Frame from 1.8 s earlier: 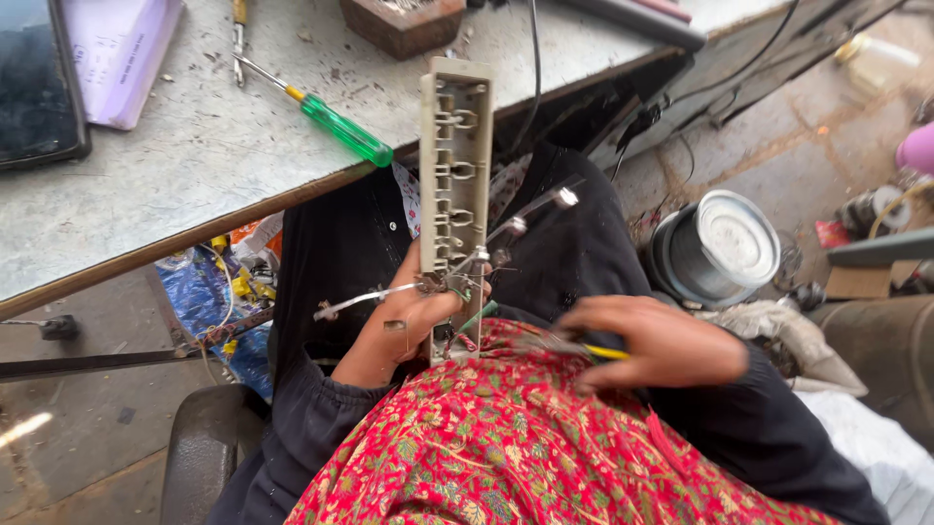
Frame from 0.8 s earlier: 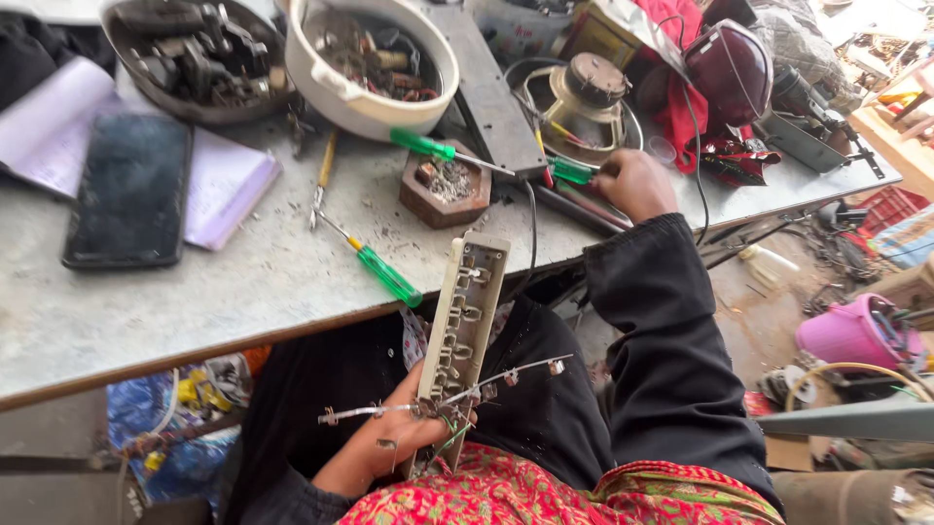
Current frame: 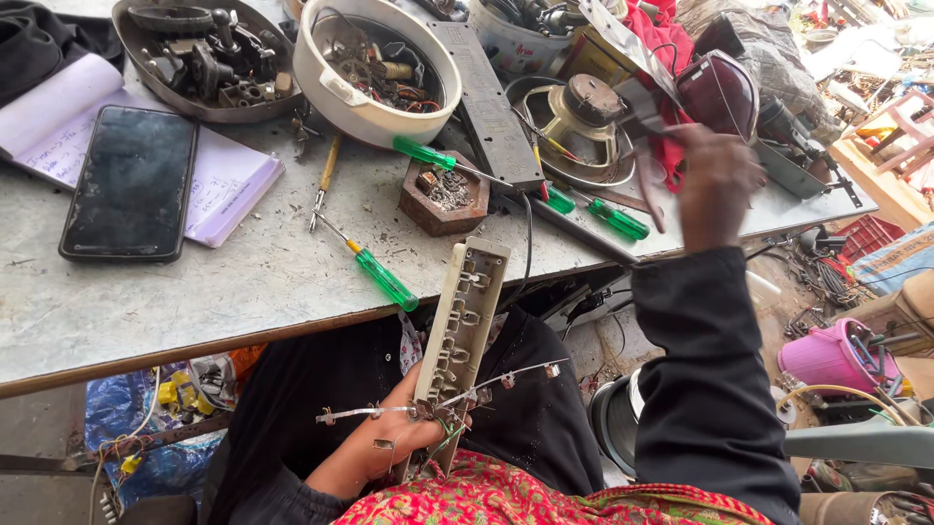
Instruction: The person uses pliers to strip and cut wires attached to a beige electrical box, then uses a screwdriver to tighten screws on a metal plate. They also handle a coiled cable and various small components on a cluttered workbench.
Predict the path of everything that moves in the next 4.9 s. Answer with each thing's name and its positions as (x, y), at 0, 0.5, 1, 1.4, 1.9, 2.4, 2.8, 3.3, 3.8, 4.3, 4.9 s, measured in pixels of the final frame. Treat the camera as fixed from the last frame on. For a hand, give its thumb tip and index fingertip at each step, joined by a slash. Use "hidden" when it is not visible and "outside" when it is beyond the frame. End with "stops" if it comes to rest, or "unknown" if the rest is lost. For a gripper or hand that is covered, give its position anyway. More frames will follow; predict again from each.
beige power strip housing: (458, 347) (460, 348) (459, 355) (471, 375) (469, 379) (461, 367) (473, 378) (473, 379) (468, 376) (472, 377) (472, 390)
pink-handled pliers: (652, 153) (601, 501) (563, 512) (566, 483) (576, 482) (581, 472) (557, 506) (534, 518) (576, 501) (552, 509) (542, 497)
metal contact strips with clips: (368, 411) (375, 425) (376, 423) (380, 437) (396, 406) (400, 401) (408, 392) (417, 382) hidden hidden (422, 392)
long metal contact strip: (505, 378) (514, 384) (515, 368) (531, 384) (516, 410) (519, 384) (513, 420) (503, 410) (509, 403) (517, 412) (512, 416)
left hand: (451, 420)/(458, 363) (453, 441)/(460, 373) (460, 449)/(464, 374) (467, 467)/(467, 372) (461, 434)/(457, 377) (459, 415)/(451, 359) (440, 394)/(458, 369) (451, 405)/(458, 368) (430, 389)/(458, 369) (434, 390)/(460, 384) (429, 391)/(474, 382)
right hand: (693, 153)/(680, 130) (586, 485)/(571, 464) (543, 491)/(522, 492) (539, 481)/(512, 462) (552, 520)/(527, 500) (559, 466)/(541, 493) (522, 523)/(527, 505) outside/(515, 484) (544, 520)/(544, 495) (525, 524)/(515, 499) (527, 504)/(487, 484)

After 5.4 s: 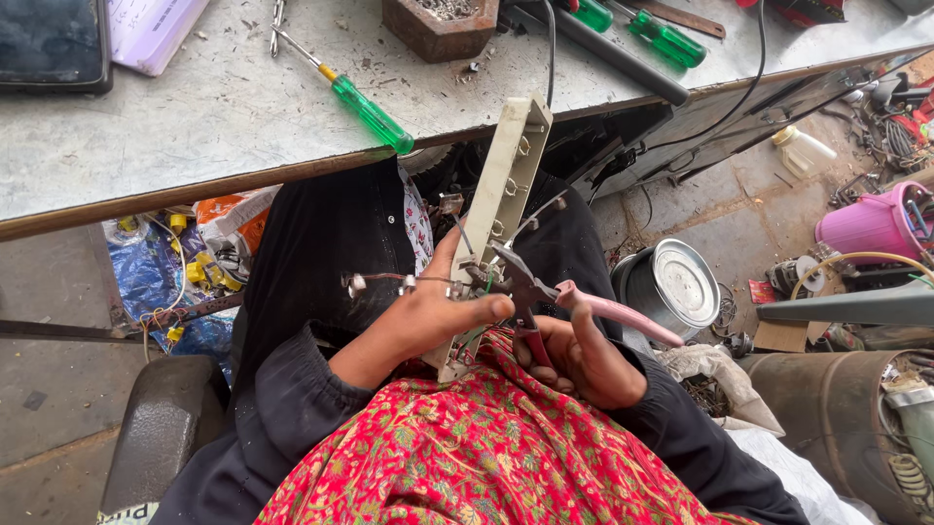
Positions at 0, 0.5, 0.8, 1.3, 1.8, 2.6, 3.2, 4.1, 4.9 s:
beige power strip housing: (496, 230) (512, 243) (504, 237) (488, 237) (486, 233) (496, 237) (494, 235) (500, 245) (459, 206)
pink-handled pliers: (562, 303) (556, 343) (551, 351) (535, 345) (530, 340) (541, 343) (538, 338) (515, 339) (639, 133)
metal contact strips with clips: (406, 281) (397, 293) (398, 294) (401, 282) (402, 285) (412, 291) (422, 295) (420, 316) (357, 262)
long metal contact strip: (533, 220) (551, 265) (547, 265) (521, 248) (536, 238) (539, 226) (546, 241) (559, 279) (500, 189)
left hand: (502, 304)/(475, 222) (468, 337)/(482, 244) (466, 326)/(479, 236) (464, 319)/(463, 227) (471, 316)/(459, 221) (485, 324)/(466, 226) (483, 321)/(456, 213) (493, 314)/(463, 220) (455, 297)/(473, 234)
right hand: (589, 294)/(519, 356) (649, 328)/(546, 334) (629, 343)/(524, 351) (566, 371)/(516, 369) (581, 323)/(507, 348) (534, 328)/(503, 353) (541, 335)/(511, 351) (498, 374)/(493, 353) (618, 168)/(639, 119)

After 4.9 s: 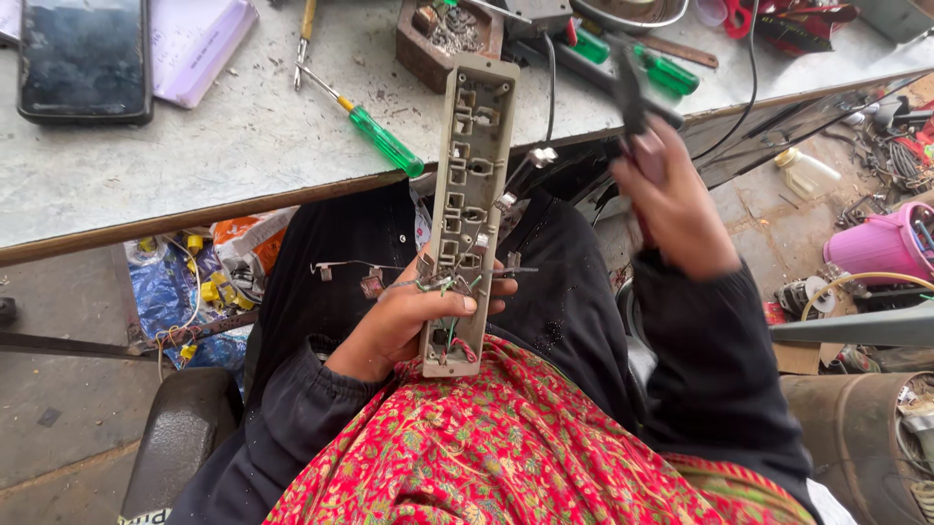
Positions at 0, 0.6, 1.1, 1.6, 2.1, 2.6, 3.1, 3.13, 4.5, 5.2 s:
beige power strip housing: (467, 216) (453, 210) (489, 229) (557, 255) (601, 256) (591, 253) (578, 254) (582, 257) (594, 281) (573, 250)
pink-handled pliers: (642, 139) (485, 5) (533, 42) stops
metal contact strips with clips: (371, 273) (363, 274) (406, 280) (517, 265) (654, 289) (635, 312) (625, 318) (631, 323) (725, 319) hidden
long metal contact strip: (506, 198) (503, 198) (473, 196) (573, 248) (570, 294) (582, 267) (622, 269) (619, 269) (632, 350) (602, 333)
left hand: (466, 304)/(482, 242) (460, 297)/(468, 237) (484, 316)/(470, 224) (542, 329)/(541, 252) (562, 314)/(586, 269) (550, 308)/(578, 266) (537, 306)/(565, 266) (537, 308)/(566, 268) (554, 316)/(574, 291) (541, 297)/(558, 268)
right hand: (622, 173)/(641, 125) (467, 24)/outside (501, 311)/(490, 222) (550, 311)/(583, 269) (614, 311)/(635, 283) (616, 309)/(621, 287) (632, 334)/(623, 304) (638, 338)/(627, 308) (689, 328)/(741, 316) (762, 418)/(843, 403)

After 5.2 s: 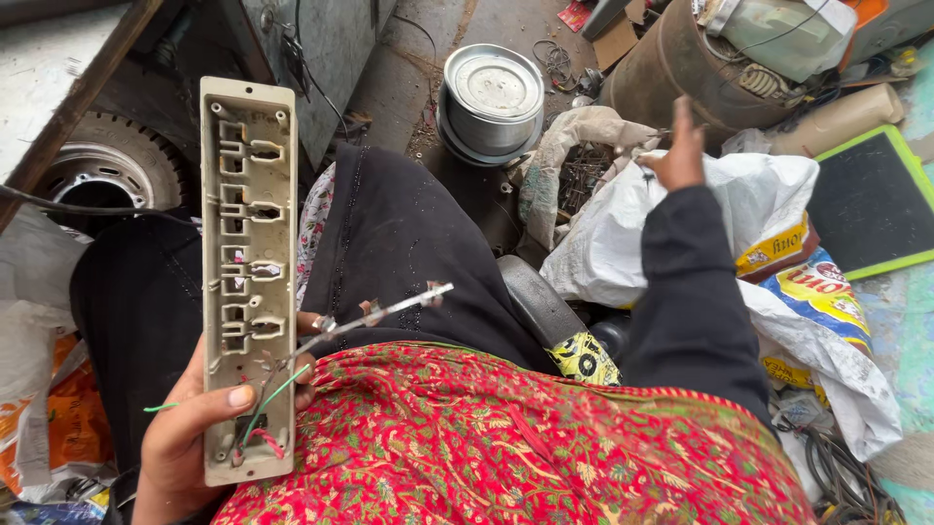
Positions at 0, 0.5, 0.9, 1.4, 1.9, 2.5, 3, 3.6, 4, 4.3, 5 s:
beige power strip housing: (248, 280) (291, 273) (358, 286) (374, 279) (312, 286) (367, 320) (303, 279) (291, 273) (229, 293) (292, 280) outside
long metal contact strip: (372, 315) (412, 287) (403, 244) (408, 289) (508, 238) hidden hidden hidden hidden hidden hidden
left hand: (241, 389)/(272, 295) (296, 379)/(301, 290) (312, 349)/(353, 299) (334, 355)/(360, 299) (325, 341)/(315, 288) (346, 375)/(363, 311) (246, 351)/(303, 278) (294, 359)/(290, 269) (284, 378)/(277, 287) (356, 430)/(344, 306) (233, 465)/(111, 377)
right hand: (635, 157)/(681, 88) (438, 304)/(381, 245) (403, 250)/(378, 284) (428, 227)/(419, 269) (547, 193)/(530, 249) (512, 157)/(500, 183) (595, 109)/(610, 80) (377, 370)/(358, 363) (370, 387)/(319, 308) (416, 402)/(395, 396) (381, 381)/(348, 370)

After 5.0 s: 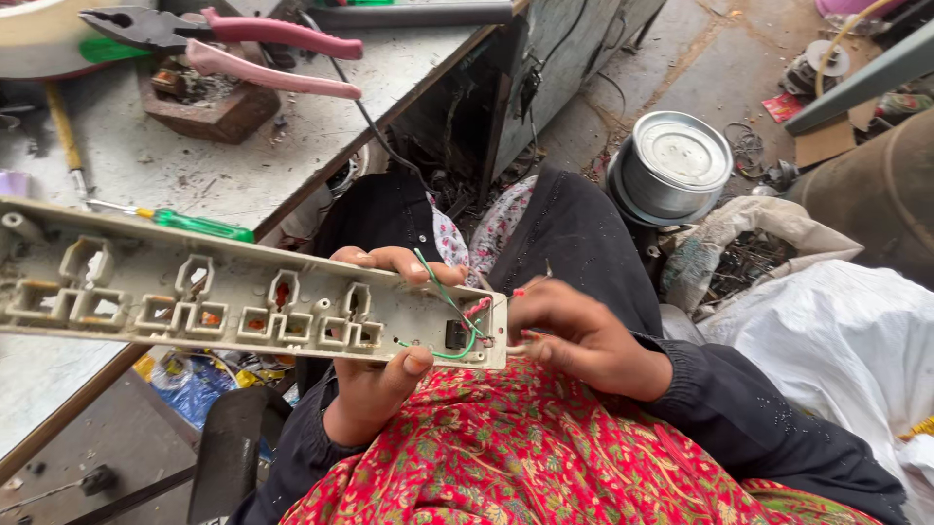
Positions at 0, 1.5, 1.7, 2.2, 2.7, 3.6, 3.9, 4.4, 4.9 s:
beige power strip housing: (248, 295) (276, 256) (276, 281) (302, 311) (313, 286) (335, 344) (296, 278) (375, 333) (357, 295)
left hand: (431, 357)/(373, 255) (470, 331)/(427, 246) (485, 337)/(446, 258) (489, 327)/(454, 259) (489, 327)/(458, 255) (506, 329)/(460, 273) (488, 314)/(442, 251) (509, 338)/(476, 273) (503, 350)/(470, 267)
right hand: (538, 351)/(510, 331) (558, 323)/(543, 329) (525, 329)/(538, 326) (514, 328)/(513, 318) (522, 335)/(525, 316) (523, 330)/(554, 317) (541, 342)/(545, 331) (544, 317)/(522, 258) (530, 337)/(520, 324)

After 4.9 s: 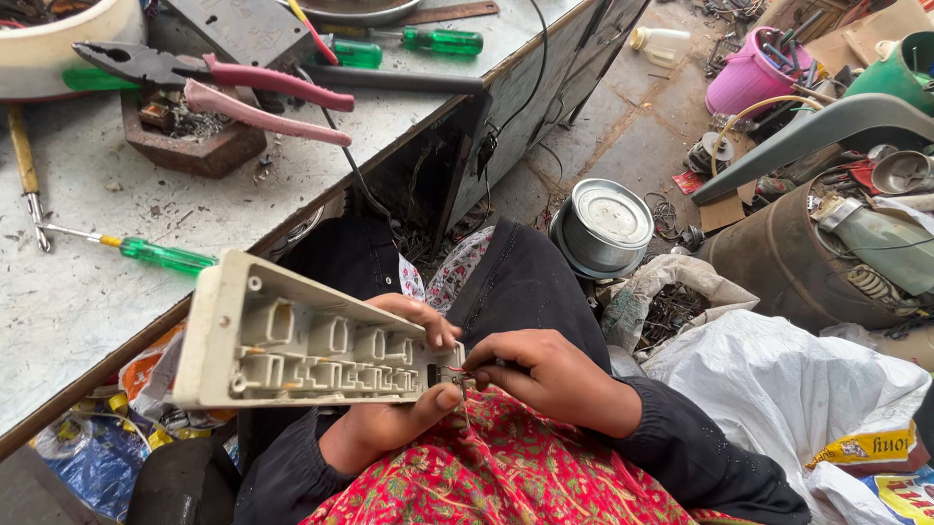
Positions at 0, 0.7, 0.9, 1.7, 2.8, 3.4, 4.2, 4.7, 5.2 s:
beige power strip housing: (314, 343) (322, 304) (284, 307) (301, 344) (57, 468) outside (338, 335) (194, 308) (367, 338)
beige cable with colored wire ends: hidden hidden hidden hidden (346, 378) (404, 364) (458, 236) (524, 242) (445, 204)
left hand: (457, 387)/(423, 310) (385, 404)/(408, 318) (363, 401)/(386, 317) (391, 450)/(416, 339) outside/(156, 424) outside (350, 427)/(386, 344) (160, 372)/(221, 244) (295, 422)/(287, 303)
right hand: (479, 377)/(469, 365) (447, 437)/(465, 407) (442, 440)/(459, 413) (457, 398)/(443, 401) (437, 401)/(420, 370) (422, 429)/(424, 422) (639, 162)/(578, 170) (618, 147)/(579, 138) (499, 270)/(474, 266)

